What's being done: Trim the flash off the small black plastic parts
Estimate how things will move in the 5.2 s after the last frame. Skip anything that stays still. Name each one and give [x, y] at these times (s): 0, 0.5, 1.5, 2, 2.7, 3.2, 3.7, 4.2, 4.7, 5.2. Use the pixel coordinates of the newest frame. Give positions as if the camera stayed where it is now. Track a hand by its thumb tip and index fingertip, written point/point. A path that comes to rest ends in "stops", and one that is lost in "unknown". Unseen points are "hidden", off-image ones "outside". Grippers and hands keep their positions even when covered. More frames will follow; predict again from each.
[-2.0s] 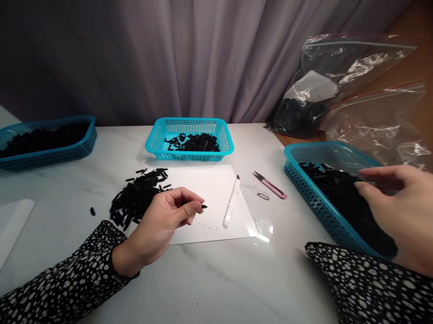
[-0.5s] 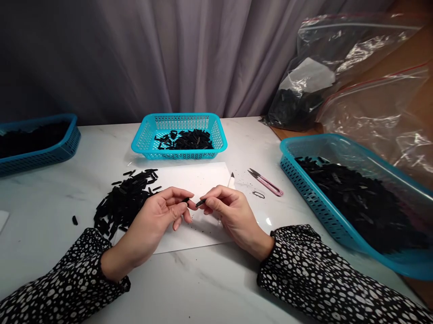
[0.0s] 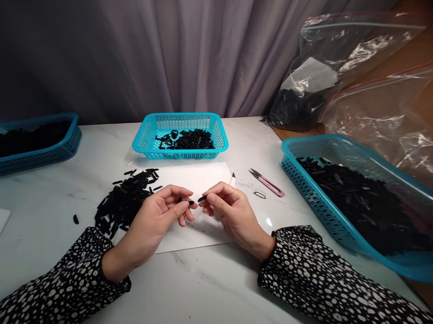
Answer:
small black plastic part: [193, 205] [195, 208] [201, 198] hidden hidden hidden hidden hidden hidden hidden
small black plastic part: hidden [180, 207] [187, 199] [192, 204] [193, 211] [198, 213] [196, 208] [200, 204] hidden hidden
small black plastic part: hidden hidden hidden hidden hidden hidden [182, 206] [186, 198] [190, 204] [193, 210]
left hand: [192, 201]/[192, 198] [196, 208]/[190, 199] [190, 198]/[185, 194] [191, 204]/[186, 200] [190, 214]/[192, 205] [189, 216]/[199, 220] [175, 200]/[180, 211] [185, 195]/[183, 188] [190, 207]/[176, 200] [194, 211]/[183, 207]
right hand: [207, 195]/[207, 200] [197, 209]/[193, 206] [206, 197]/[210, 208] [220, 189]/[219, 200] [200, 210]/[195, 209] [199, 213]/[198, 216] [203, 210]/[201, 212] [207, 200]/[208, 210] [215, 194]/[221, 207] [199, 210]/[196, 205]

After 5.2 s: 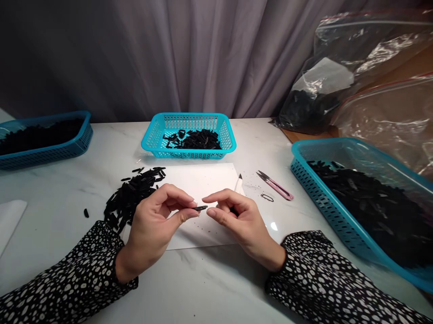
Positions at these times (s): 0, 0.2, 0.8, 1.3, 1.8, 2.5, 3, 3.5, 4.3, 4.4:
small black plastic part: hidden hidden [181, 204] [190, 197] [202, 211] [202, 214] [201, 213] [214, 211] hidden hidden
small black plastic part: hidden hidden hidden hidden hidden hidden hidden [191, 208] [203, 210] [204, 210]
left hand: [202, 209]/[192, 204] [202, 208]/[193, 203] [176, 202]/[173, 210] [192, 201]/[181, 206] [197, 205]/[196, 212] [195, 213]/[201, 224] [191, 207]/[198, 221] [197, 195]/[196, 199] [208, 202]/[197, 204] [206, 201]/[198, 205]
right hand: [207, 209]/[203, 203] [206, 208]/[202, 209] [212, 202]/[214, 213] [211, 204]/[213, 213] [207, 211]/[209, 218] [205, 216]/[208, 226] [207, 216]/[209, 226] [218, 204]/[219, 213] [205, 213]/[202, 210] [207, 212]/[201, 210]

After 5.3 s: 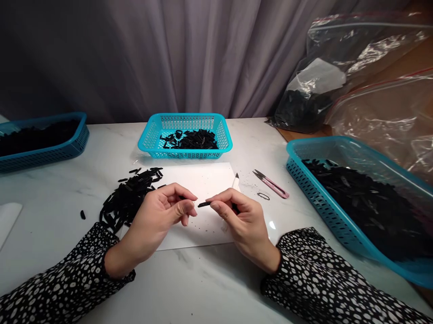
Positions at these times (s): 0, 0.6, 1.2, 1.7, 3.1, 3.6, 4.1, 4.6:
left hand: [199, 198]/[194, 203] [199, 203]/[194, 216] [200, 206]/[196, 214] [197, 205]/[196, 212] [197, 201]/[191, 204] [188, 202]/[193, 199] [197, 195]/[186, 191] [195, 198]/[186, 195]
right hand: [211, 201]/[210, 209] [206, 202]/[212, 220] [208, 201]/[213, 215] [216, 192]/[209, 206] [213, 197]/[214, 204] [207, 203]/[203, 208] [211, 198]/[212, 211] [212, 198]/[208, 206]

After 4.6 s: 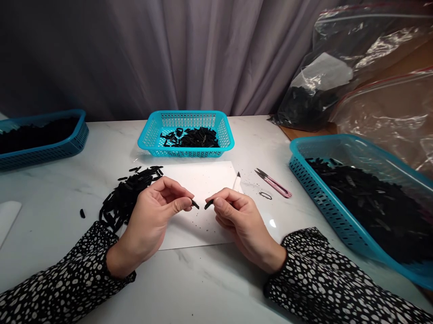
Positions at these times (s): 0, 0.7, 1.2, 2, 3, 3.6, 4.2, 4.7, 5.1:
small black plastic part: [195, 204] [199, 206] [203, 206] [203, 205] hidden hidden hidden hidden hidden
small black plastic part: hidden hidden hidden hidden hidden [196, 196] [200, 197] [200, 204] [201, 204]
left hand: [195, 197]/[186, 195] [198, 206]/[191, 203] [172, 212]/[176, 203] [191, 197]/[187, 201] [203, 207]/[196, 206] [197, 197]/[197, 197] [199, 198]/[200, 194] [200, 204]/[196, 194] [197, 200]/[196, 194]
right hand: [212, 197]/[209, 206] [205, 209]/[205, 204] [208, 200]/[205, 207] [208, 200]/[207, 208] [207, 207]/[201, 204] [211, 199]/[208, 204] [215, 197]/[214, 207] [207, 204]/[203, 200] [207, 201]/[202, 206]

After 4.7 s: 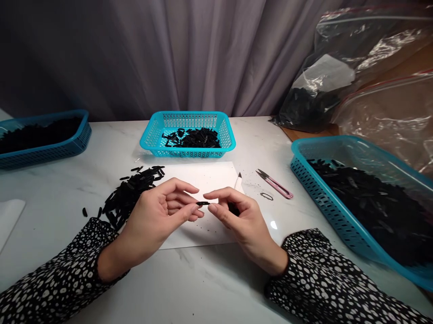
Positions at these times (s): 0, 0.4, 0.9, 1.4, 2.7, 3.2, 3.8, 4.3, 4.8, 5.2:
left hand: [202, 203]/[198, 194] [199, 200]/[198, 194] [175, 195]/[177, 199] [181, 187]/[177, 194] [200, 203]/[203, 198] [201, 205]/[200, 201] [199, 201]/[196, 196] [197, 196]/[199, 193] [200, 206]/[195, 197] [192, 212]/[193, 200]
right hand: [209, 204]/[205, 199] [209, 201]/[204, 205] [214, 192]/[212, 206] [214, 192]/[218, 209] [212, 197]/[216, 212] [214, 191]/[212, 204] [209, 200]/[210, 209] [210, 197]/[215, 212] [218, 194]/[213, 200] [207, 205]/[203, 205]

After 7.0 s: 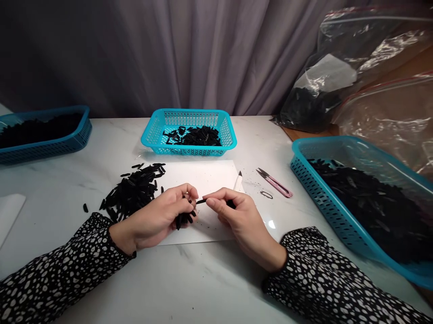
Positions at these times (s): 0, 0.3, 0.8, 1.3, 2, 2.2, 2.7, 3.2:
small black plastic part: [201, 201] [205, 198] [205, 196] [210, 196] hidden hidden hidden hidden
handful of black plastic parts: [183, 219] [175, 204] [180, 212] [183, 212] [179, 201] [177, 198] [176, 194] hidden
left hand: [197, 206]/[196, 201] [186, 192]/[187, 194] [198, 199]/[201, 200] [203, 193]/[196, 205] [199, 193]/[198, 196] [196, 193]/[198, 192] [196, 185]/[197, 197] [195, 193]/[199, 207]
right hand: [206, 199]/[205, 204] [209, 194]/[205, 197] [211, 191]/[208, 198] [215, 187]/[222, 205] [208, 195]/[210, 196] [211, 191]/[209, 200] [207, 226]/[207, 234] [222, 185]/[228, 198]

